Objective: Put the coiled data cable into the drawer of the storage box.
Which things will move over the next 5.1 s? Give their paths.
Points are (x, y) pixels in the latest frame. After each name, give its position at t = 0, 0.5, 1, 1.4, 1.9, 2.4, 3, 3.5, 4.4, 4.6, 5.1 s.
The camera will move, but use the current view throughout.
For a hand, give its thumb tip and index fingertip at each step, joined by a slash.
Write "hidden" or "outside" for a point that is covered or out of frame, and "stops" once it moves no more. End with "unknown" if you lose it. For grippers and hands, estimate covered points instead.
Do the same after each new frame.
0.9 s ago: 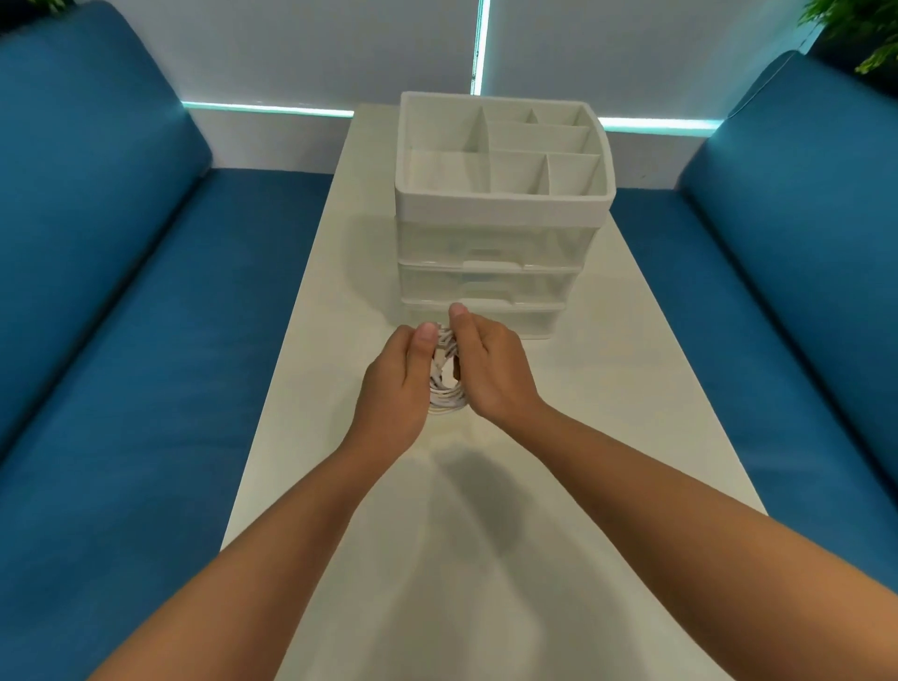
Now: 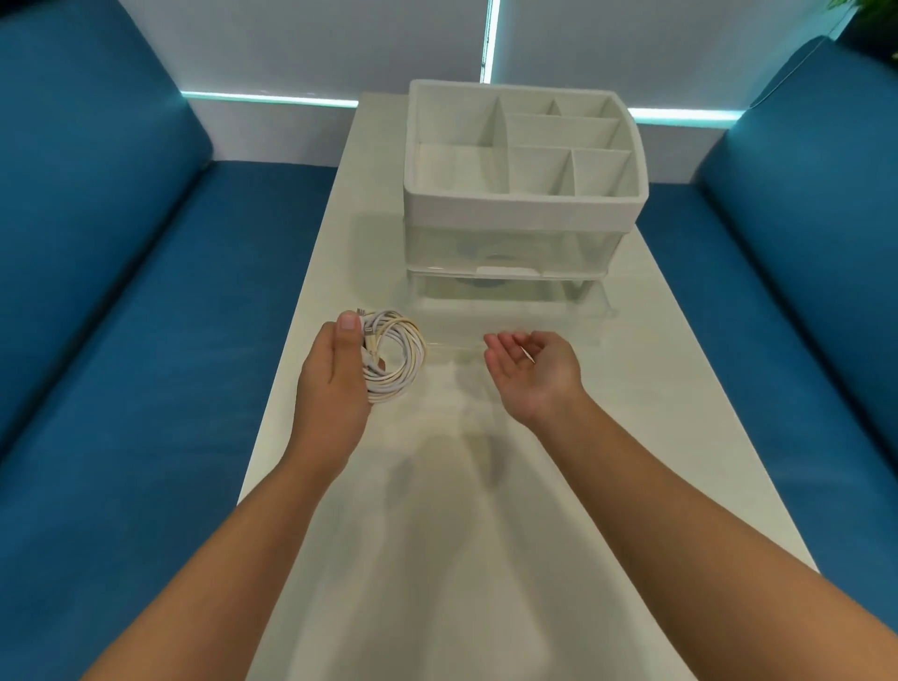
coiled white data cable: (389, 354) (439, 311) (525, 324) (520, 330) (512, 329) (500, 317) (501, 320) (501, 320) hidden hidden hidden
clear plastic drawer: (507, 317) (512, 340) (510, 342) (510, 342) (510, 342) (510, 342) (510, 342) (508, 340) (505, 297) stops
left hand: (344, 311)/(375, 337) (405, 259)/(428, 287) (539, 275)/(532, 307) (533, 298)/(507, 308) (499, 326)/(496, 290) (483, 318)/(473, 317) (488, 219)/(492, 198) (497, 187)/(481, 196) (498, 190)/(484, 197) stops
right hand: (523, 338)/(512, 335) (525, 384)/(513, 382) (536, 325)/(540, 277) (517, 359)/(521, 294) (512, 360)/(520, 308) (510, 354)/(514, 296) (564, 367)/(584, 320) (573, 376)/(609, 358) (561, 286)/(590, 274) (559, 285)/(585, 276) (571, 315)/(593, 292)

